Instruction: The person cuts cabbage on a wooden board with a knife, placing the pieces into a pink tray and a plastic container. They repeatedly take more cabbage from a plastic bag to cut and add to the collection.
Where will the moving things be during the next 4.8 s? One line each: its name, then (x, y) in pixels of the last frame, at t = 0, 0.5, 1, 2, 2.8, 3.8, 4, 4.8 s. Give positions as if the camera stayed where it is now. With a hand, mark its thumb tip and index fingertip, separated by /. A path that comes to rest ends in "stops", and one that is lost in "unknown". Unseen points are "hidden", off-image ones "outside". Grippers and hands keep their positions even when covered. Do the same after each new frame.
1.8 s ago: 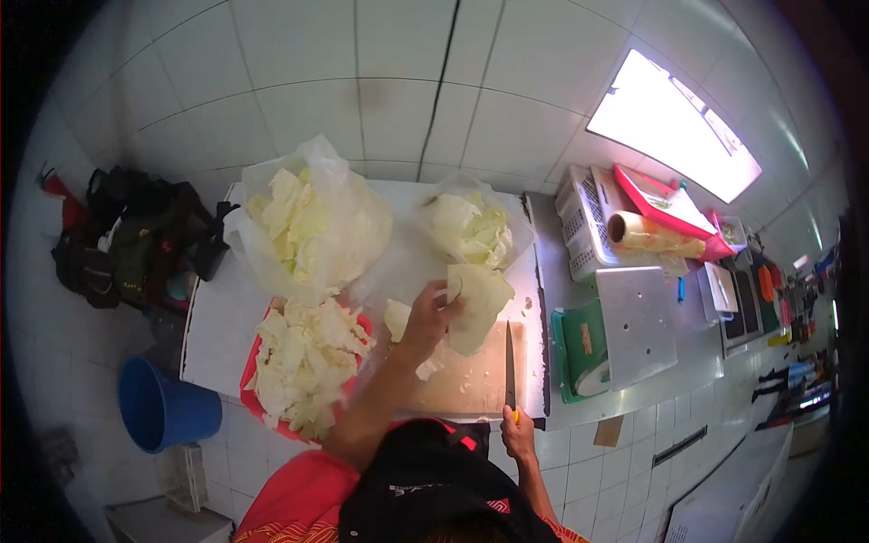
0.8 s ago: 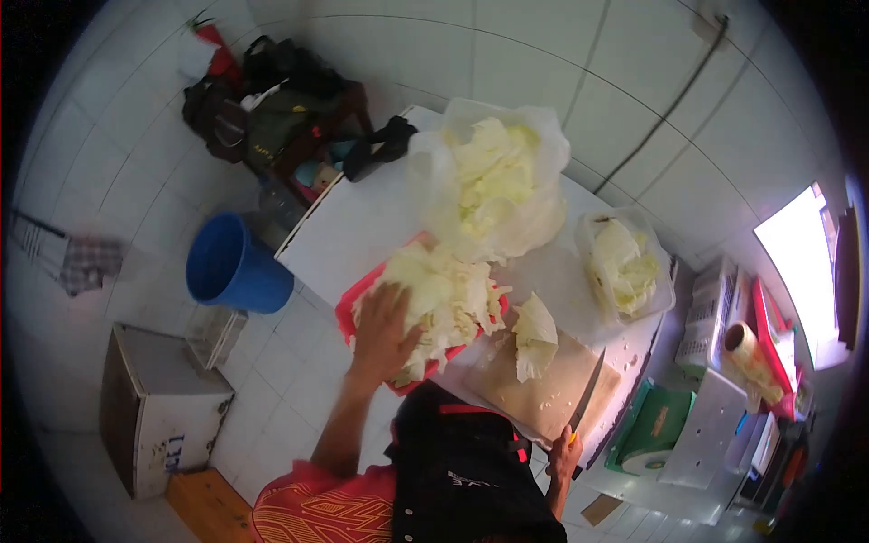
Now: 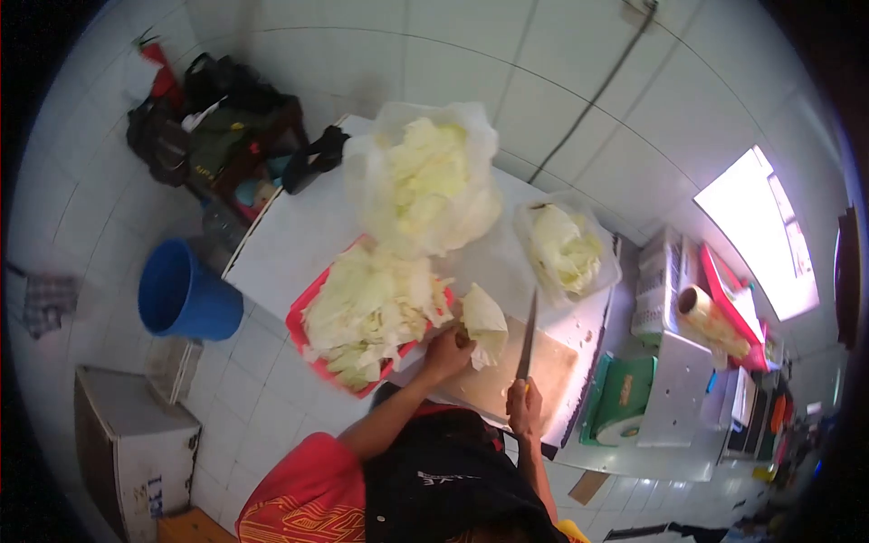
yellow-handled knife: (527, 349) (516, 371) (516, 353) (522, 351) (508, 376) (516, 378) (511, 369) (544, 356)
curled cabbage leaf: (483, 324) (517, 321) (522, 330) (527, 334) (520, 348) (496, 355) (491, 355) (472, 342)
left hand: (475, 342)/(465, 340) (495, 335)/(486, 329) (500, 342)/(493, 333) (518, 353)/(510, 340) (502, 363)/(502, 344) (480, 341)/(477, 335) (481, 339)/(478, 333) (457, 357)/(448, 337)
right hand: (519, 379)/(513, 394) (517, 400)/(517, 411) (512, 385)/(511, 397) (513, 379)/(517, 391) (505, 396)/(511, 403) (515, 408)/(518, 418) (511, 399)/(516, 408) (522, 390)/(536, 398)

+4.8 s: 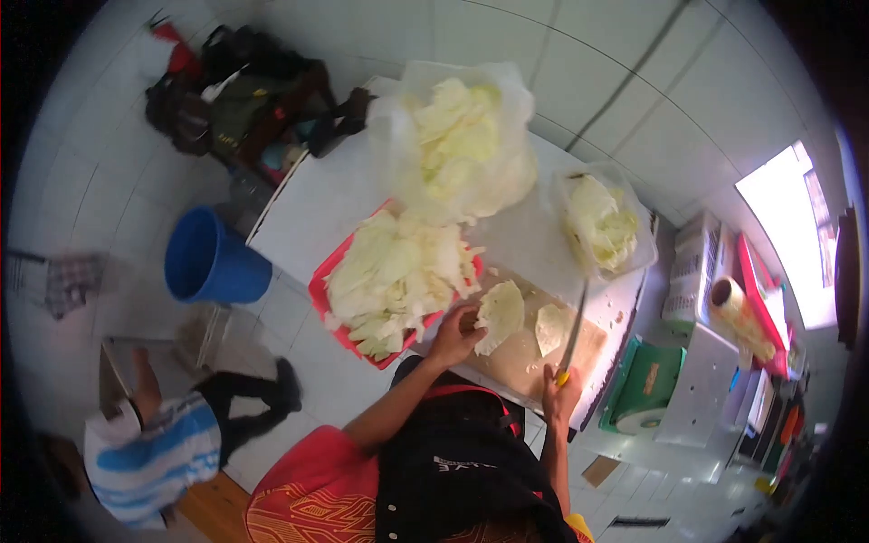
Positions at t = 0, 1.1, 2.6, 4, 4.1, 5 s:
yellow-handled knife: (573, 335) (542, 72) (621, 336) (574, 344) (576, 341) (631, 288)
curled cabbage leaf: (500, 315) (499, 319) (548, 331) (383, 241) (382, 242) hidden
small cabbage offcut: (551, 327) (507, 179) hidden hidden hidden hidden
left hand: (484, 330)/(475, 309) (484, 323)/(479, 310) (519, 311)/(515, 301) (387, 259)/(385, 239) (414, 256)/(411, 229) (425, 232)/(411, 202)
right hand: (548, 369)/(560, 378) (496, 125)/(515, 127) (571, 348)/(581, 332) (555, 359)/(537, 363) (555, 359)/(538, 363) (613, 312)/(612, 326)

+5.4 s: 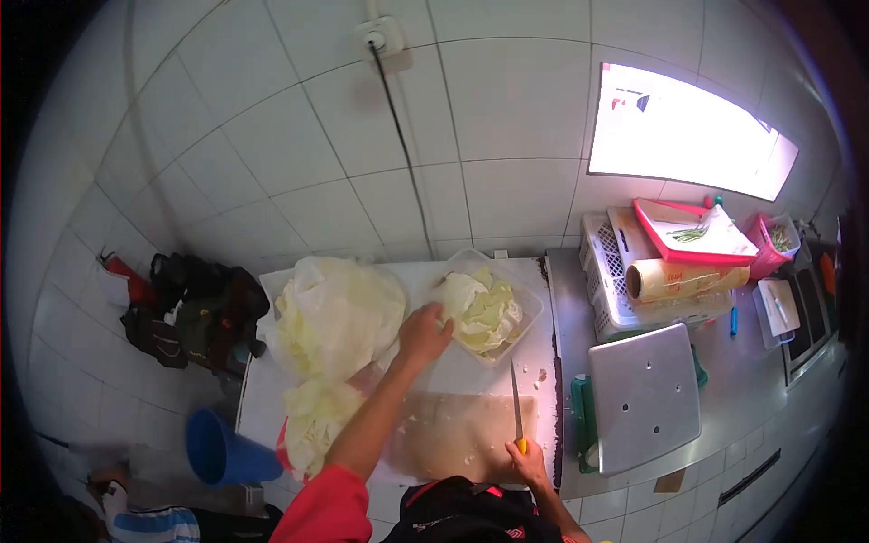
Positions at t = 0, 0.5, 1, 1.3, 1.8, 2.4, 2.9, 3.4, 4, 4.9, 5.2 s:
yellow-handled knife: (517, 410) (527, 411) (523, 412) (503, 430) (460, 456) (452, 464) (454, 463) (459, 462) (476, 437) (462, 457) (462, 456)
large pale cabbage leaf: (458, 295) (451, 261) (432, 355) (450, 449) (443, 445) (440, 448) (442, 450) (442, 447) (459, 427) (454, 436) (452, 433)
left hand: (452, 325)/(439, 309) (444, 251)/(439, 247) (421, 348)/(419, 341) (441, 444)/(442, 433) (434, 445)/(431, 429) (441, 464)/(434, 447) (444, 466)/(431, 446) (443, 468)/(431, 446) (474, 466)/(464, 452) (442, 462)/(432, 440) (434, 457)/(420, 438)
right hand: (507, 444)/(514, 449) (514, 448)/(519, 454) (521, 446)/(524, 457) (517, 459)/(517, 472) (479, 473)/(488, 482) (470, 484)/(476, 498) (468, 487)/(480, 493) (476, 486)/(481, 490) (501, 453)/(521, 449) (478, 483)/(484, 491) (479, 481)/(490, 483)

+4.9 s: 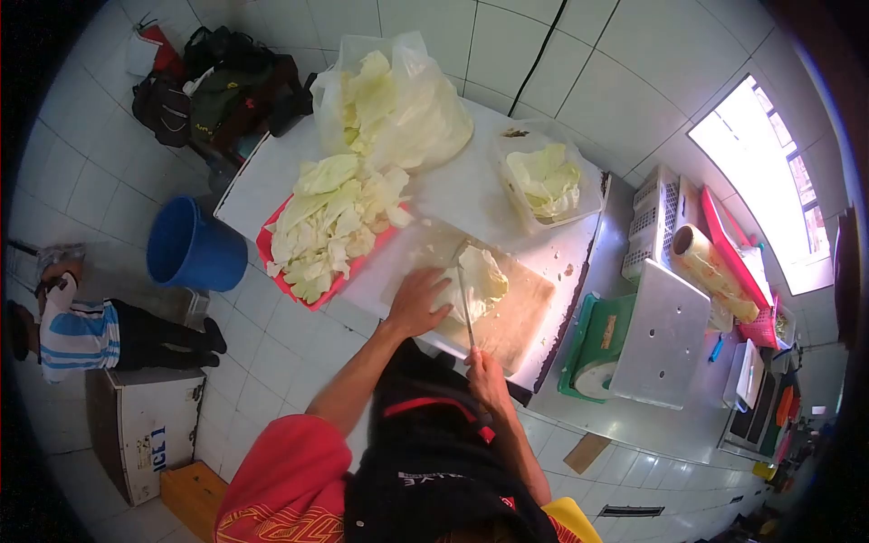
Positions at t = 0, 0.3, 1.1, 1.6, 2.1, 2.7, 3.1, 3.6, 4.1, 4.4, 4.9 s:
yellow-handled knife: (467, 312) (466, 311) (457, 309) (463, 333) (464, 315) (456, 308) (467, 345) (466, 326) (487, 312) (486, 299) (485, 296)
cut cabbage strip: hidden hidden hidden hidden hidden (443, 296) (416, 296) (348, 76) hidden hidden hidden
left hand: (447, 307)/(448, 278) (440, 299)/(435, 270) (439, 301)/(441, 272) (446, 298)/(438, 268) (445, 289)/(437, 278) (442, 280)/(434, 281) (416, 280)/(410, 271) (344, 79)/(330, 69) (456, 276)/(442, 273) (462, 273)/(455, 268) (461, 272)/(457, 263)
right hand: (474, 348)/(471, 362) (475, 346)/(480, 356) (463, 341)/(464, 353) (471, 371)/(471, 383) (473, 358)/(471, 374) (463, 343)/(463, 359) (482, 383)/(485, 403) (483, 370)/(483, 387) (498, 358)/(493, 376) (497, 327)/(504, 345) (503, 326)/(510, 346)

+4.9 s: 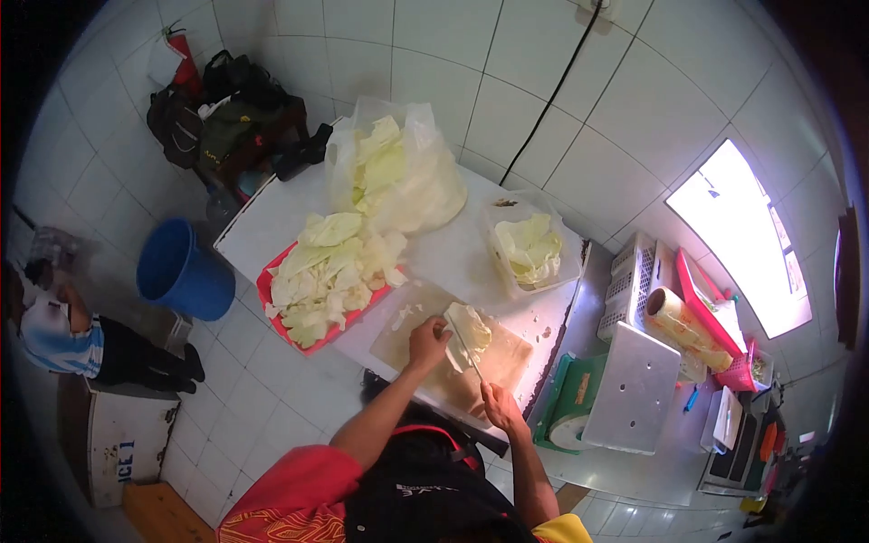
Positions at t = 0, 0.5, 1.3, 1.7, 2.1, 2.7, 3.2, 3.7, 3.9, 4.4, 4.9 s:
yellow-handled knife: (468, 354) (475, 338) (468, 322) (468, 327) (468, 331) (486, 388) (521, 298) (466, 262) (409, 223) (411, 248) hidden
large pale cabbage leaf: (466, 337) (459, 322) (459, 321) (457, 322) (456, 322) (437, 319) (369, 126) hidden hidden hidden hidden
small cabbage leaf piece: hidden hidden hidden hidden hidden (477, 318) (480, 328) (401, 300) (347, 290) hidden hidden
left hand: (448, 332)/(445, 324) (449, 308)/(449, 298) (457, 308)/(455, 292) (456, 308)/(455, 292) (455, 308)/(455, 292) (445, 301)/(445, 292) (360, 117)/(352, 110) (348, 203)/(339, 186) (333, 267)/(314, 240) (315, 267)/(304, 248) (329, 280)/(304, 249)
right hand: (484, 383)/(490, 400) (493, 364)/(494, 385) (469, 358)/(479, 362) (471, 363)/(479, 365) (472, 363)/(478, 365) (485, 423)/(490, 428) (493, 332)/(508, 339) (421, 304)/(441, 296) (368, 268)/(389, 259) (383, 308)/(397, 295) (423, 323)/(427, 316)

